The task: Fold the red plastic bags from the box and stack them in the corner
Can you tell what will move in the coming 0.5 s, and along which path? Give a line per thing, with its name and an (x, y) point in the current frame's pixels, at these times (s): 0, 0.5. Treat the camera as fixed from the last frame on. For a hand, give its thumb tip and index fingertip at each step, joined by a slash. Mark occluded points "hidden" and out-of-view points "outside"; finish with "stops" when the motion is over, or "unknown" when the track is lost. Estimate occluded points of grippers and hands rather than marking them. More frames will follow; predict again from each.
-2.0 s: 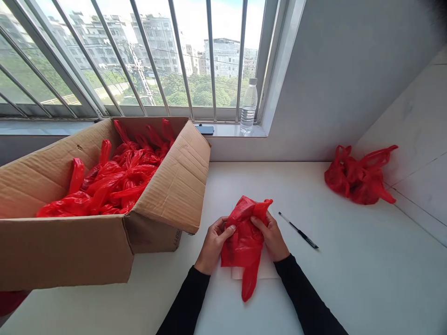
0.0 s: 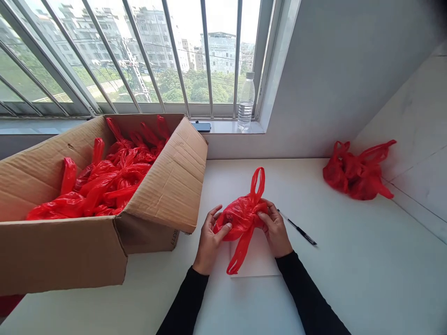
left hand: (231, 221)/(222, 204) (245, 230)/(247, 217)

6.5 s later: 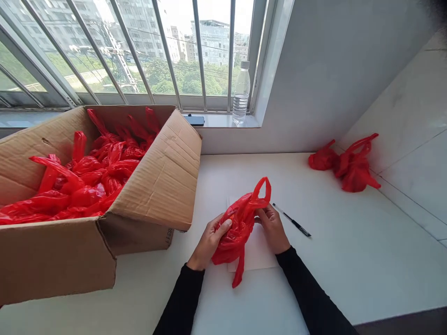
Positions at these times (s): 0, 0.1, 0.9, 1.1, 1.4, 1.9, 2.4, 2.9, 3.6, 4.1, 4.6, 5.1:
knotted red plastic bag: (235, 230) (236, 232) (240, 238) (236, 235) (238, 230) (239, 225) (244, 222) (248, 215) (242, 215) (241, 217) (245, 212) (246, 213)
left hand: (233, 220)/(240, 214) (230, 220)/(235, 216) (236, 224)/(240, 222) (232, 219)/(237, 214) (232, 217)/(240, 217) (235, 221)/(239, 209) (237, 225)/(239, 208) (245, 230)/(245, 208) (238, 226)/(240, 211) (232, 216)/(237, 208) (245, 229)/(240, 211) (238, 220)/(242, 214)
right hand: (257, 206)/(251, 206) (258, 206)/(252, 204) (255, 211)/(254, 216) (255, 211)/(252, 208) (249, 217)/(244, 207) (251, 215)/(245, 207) (257, 211)/(251, 205) (262, 207)/(259, 202) (253, 217)/(251, 204) (250, 220)/(249, 205) (255, 213)/(255, 205) (254, 215)/(255, 201)

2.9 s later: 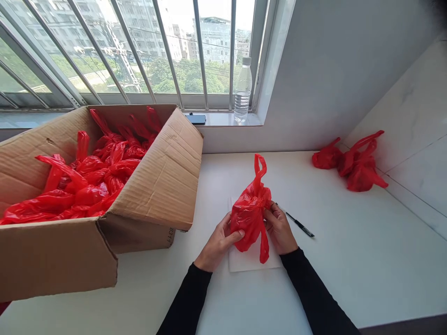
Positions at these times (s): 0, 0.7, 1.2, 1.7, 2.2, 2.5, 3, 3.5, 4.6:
left hand: (246, 231)/(246, 208) (239, 226)/(241, 211) (233, 216)/(238, 208) (246, 230)/(241, 211) (239, 220)/(243, 214) (240, 225)/(237, 214) (238, 225)/(237, 216) (235, 224)/(239, 212) (246, 229)/(235, 204)
right hand: (264, 207)/(261, 202) (254, 217)/(253, 204) (251, 220)/(250, 204) (257, 214)/(257, 205) (256, 216)/(257, 201) (252, 219)/(255, 202) (249, 221)/(252, 206) (249, 221)/(250, 206) (257, 215)/(258, 199)

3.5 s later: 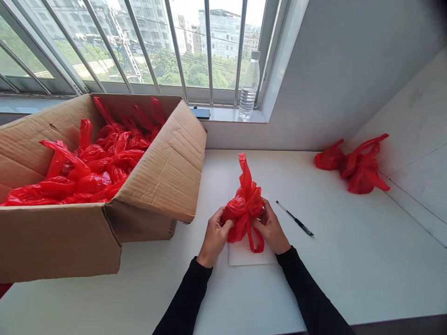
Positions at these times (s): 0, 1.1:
left hand: (237, 218)/(240, 207) (247, 224)/(237, 198)
right hand: (250, 216)/(252, 201) (259, 210)/(260, 195)

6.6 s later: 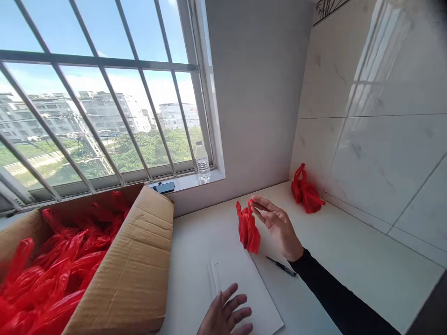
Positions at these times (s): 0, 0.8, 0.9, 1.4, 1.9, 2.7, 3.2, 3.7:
knotted red plastic bag: (249, 230) (227, 292) (228, 294) (224, 294) (224, 298) (230, 275) (230, 285) (234, 293)
right hand: (265, 211)/(257, 200) (241, 256)/(238, 268) (244, 253)/(241, 269) (249, 250)/(243, 255) (237, 270)/(232, 258) (247, 253)/(245, 251) (238, 283)/(237, 274) unknown

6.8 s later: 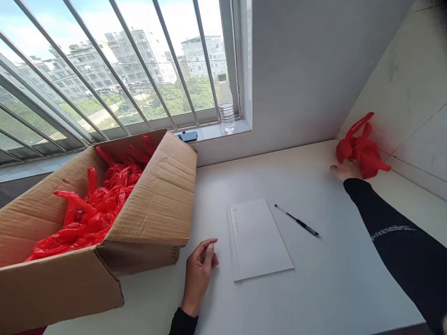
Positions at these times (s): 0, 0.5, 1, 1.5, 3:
knotted red plastic bag: (349, 149) (298, 188) (207, 257) (193, 267) (203, 259)

